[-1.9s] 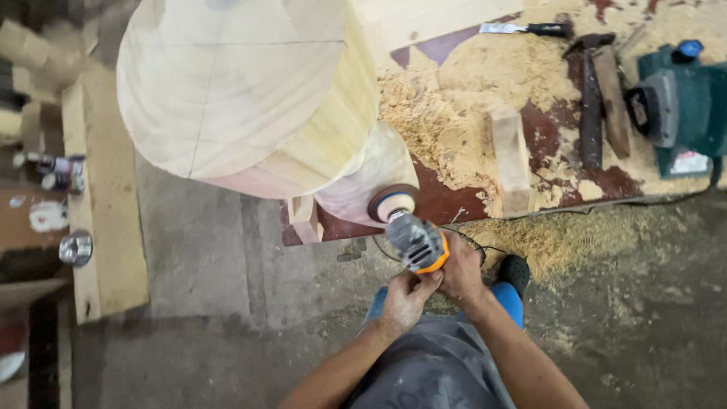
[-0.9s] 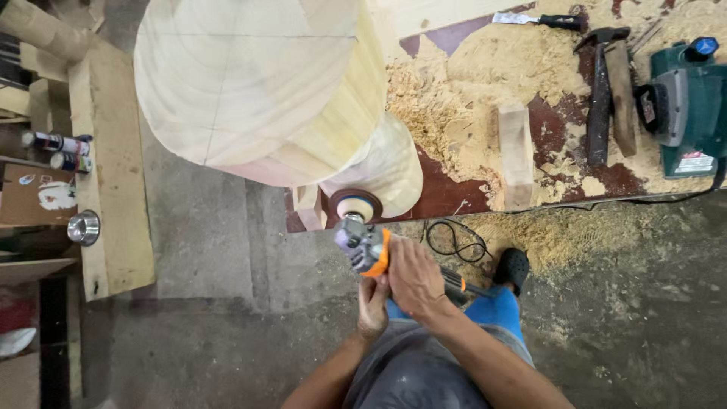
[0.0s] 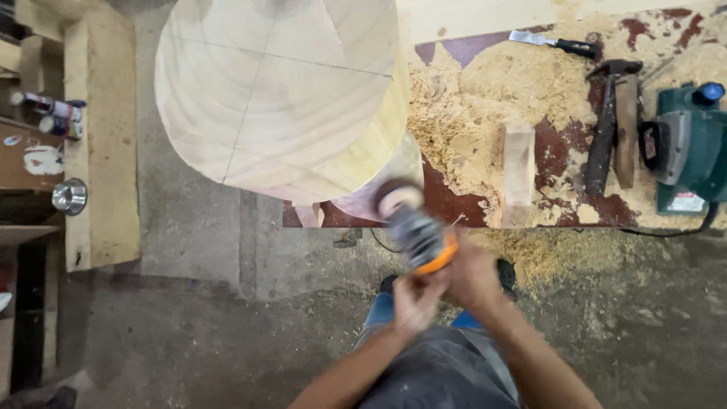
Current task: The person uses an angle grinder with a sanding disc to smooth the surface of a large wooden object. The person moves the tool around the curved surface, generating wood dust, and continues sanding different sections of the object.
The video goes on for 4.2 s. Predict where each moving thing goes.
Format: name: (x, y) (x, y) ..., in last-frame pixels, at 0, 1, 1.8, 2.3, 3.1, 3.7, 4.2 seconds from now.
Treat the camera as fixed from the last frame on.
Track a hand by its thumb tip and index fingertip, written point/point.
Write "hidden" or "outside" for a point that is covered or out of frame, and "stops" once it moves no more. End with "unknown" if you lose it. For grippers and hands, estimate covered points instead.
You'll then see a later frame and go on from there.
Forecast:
orange and black angle grinder with sanding disc: (432, 252) (469, 162) (555, 209) (552, 237) (497, 227) (491, 219) (493, 215)
large lamp-shaped wooden piece: (302, 111) (302, 111) (282, 125) (372, 103) (300, 152) (314, 141) (308, 145)
left hand: (445, 276)/(444, 280) (473, 198)/(461, 198) (307, 173)/(307, 162) (336, 125)/(336, 119) (334, 147)/(329, 142) (347, 135)/(337, 128) (351, 159)/(339, 151)
right hand: (428, 260)/(449, 240) (453, 184)/(470, 158) (536, 212)/(542, 194) (544, 227)/(540, 216) (487, 214)/(484, 221) (482, 206)/(476, 214) (484, 204)/(478, 208)

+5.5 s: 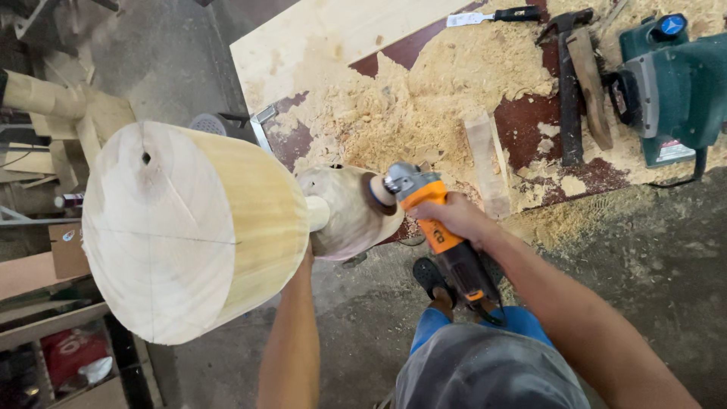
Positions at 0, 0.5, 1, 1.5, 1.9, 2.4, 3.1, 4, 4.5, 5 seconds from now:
orange and black angle grinder with sanding disc: (433, 218) (425, 249) (437, 263) (432, 265) (427, 269) (437, 265) (428, 279) (426, 294) (419, 293) (424, 273)
large lamp-shaped wooden piece: (239, 225) (236, 227) (228, 229) (232, 219) (232, 217) (234, 210) (225, 201) (227, 198) (224, 194) (226, 189)
right hand: (416, 213)/(418, 214) (408, 246)/(410, 239) (421, 249)/(421, 251) (418, 258)/(418, 256) (414, 268)/(413, 259) (424, 259)/(426, 257) (416, 270)/(415, 265) (418, 283)/(414, 276) (404, 290)/(408, 271) (411, 267)/(411, 259)

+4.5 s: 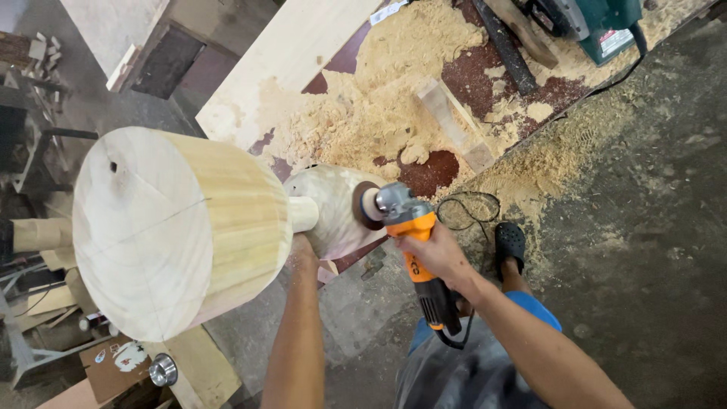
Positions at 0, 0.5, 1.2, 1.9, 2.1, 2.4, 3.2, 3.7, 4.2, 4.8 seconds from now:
orange and black angle grinder with sanding disc: (416, 244) (413, 223) (414, 241) (416, 264) (402, 264) (416, 263) (421, 269) (415, 253) (420, 268) (417, 275)
large lamp-shaped wooden piece: (224, 227) (225, 222) (213, 235) (217, 212) (220, 212) (215, 218) (215, 214) (212, 213) (216, 213) (212, 206)
right hand: (400, 244)/(401, 229) (398, 220)/(398, 216) (398, 237)/(397, 230) (403, 257)/(401, 245) (387, 264)/(394, 247) (404, 256)/(404, 248) (409, 264)/(408, 256) (400, 249)/(399, 237) (404, 266)/(404, 251) (407, 267)/(406, 262)

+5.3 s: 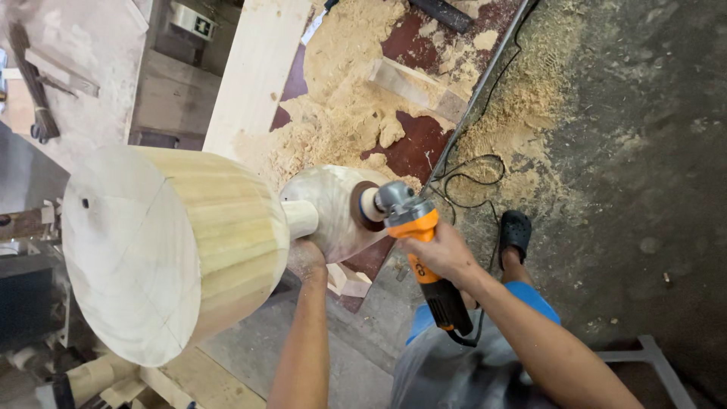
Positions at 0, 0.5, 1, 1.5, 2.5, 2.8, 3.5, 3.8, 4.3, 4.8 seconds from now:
orange and black angle grinder with sanding disc: (418, 245) (414, 236) (433, 235) (414, 254) (432, 241) (412, 266) (423, 271) (411, 283) (419, 287) (401, 292)
large lamp-shaped wooden piece: (217, 242) (212, 241) (211, 245) (211, 238) (206, 238) (204, 243) (199, 231) (202, 227) (196, 228) (186, 229)
left hand: (296, 229)/(290, 220) (293, 231)/(286, 221) (288, 231)/(281, 220) (285, 227)/(278, 216) (281, 229)/(275, 218) (282, 229)/(273, 217) (279, 227)/(275, 218) (279, 229)/(273, 218) (274, 231)/(268, 218) (267, 235)/(259, 219)
right hand: (403, 244)/(404, 228) (400, 238)/(400, 230) (417, 232)/(417, 221) (399, 252)/(400, 241) (414, 242)/(417, 228) (393, 270)/(402, 242) (412, 266)/(410, 256) (392, 281)/(401, 260) (408, 280)/(407, 268) (387, 286)/(394, 270)

